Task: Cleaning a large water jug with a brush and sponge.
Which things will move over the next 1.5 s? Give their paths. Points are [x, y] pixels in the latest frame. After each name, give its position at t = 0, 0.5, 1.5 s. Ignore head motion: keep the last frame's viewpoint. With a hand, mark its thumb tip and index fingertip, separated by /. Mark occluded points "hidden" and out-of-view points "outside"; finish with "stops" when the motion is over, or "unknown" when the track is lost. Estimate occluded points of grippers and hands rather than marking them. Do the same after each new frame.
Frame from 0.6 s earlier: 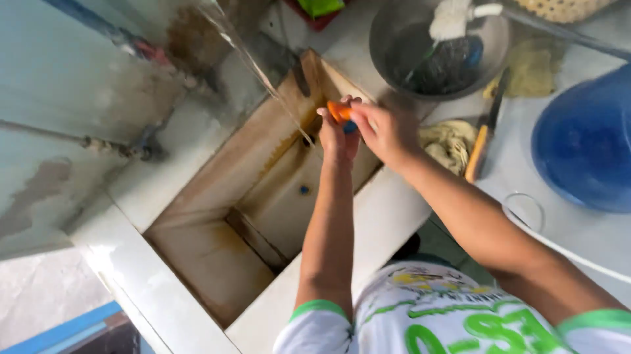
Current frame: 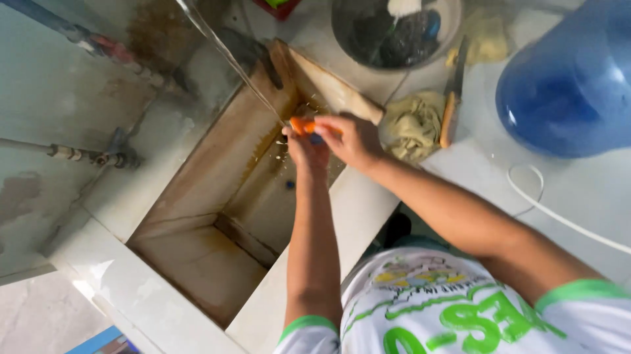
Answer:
small orange brush: [305, 126] [333, 142] [287, 141]
blue jug cap: [314, 138] [289, 129] hidden
left hand: [277, 132]/[302, 120] [251, 134]/[282, 119] [267, 139]/[297, 124]
right hand: [316, 129]/[316, 118] [343, 140]/[342, 130] [315, 149]/[309, 137]

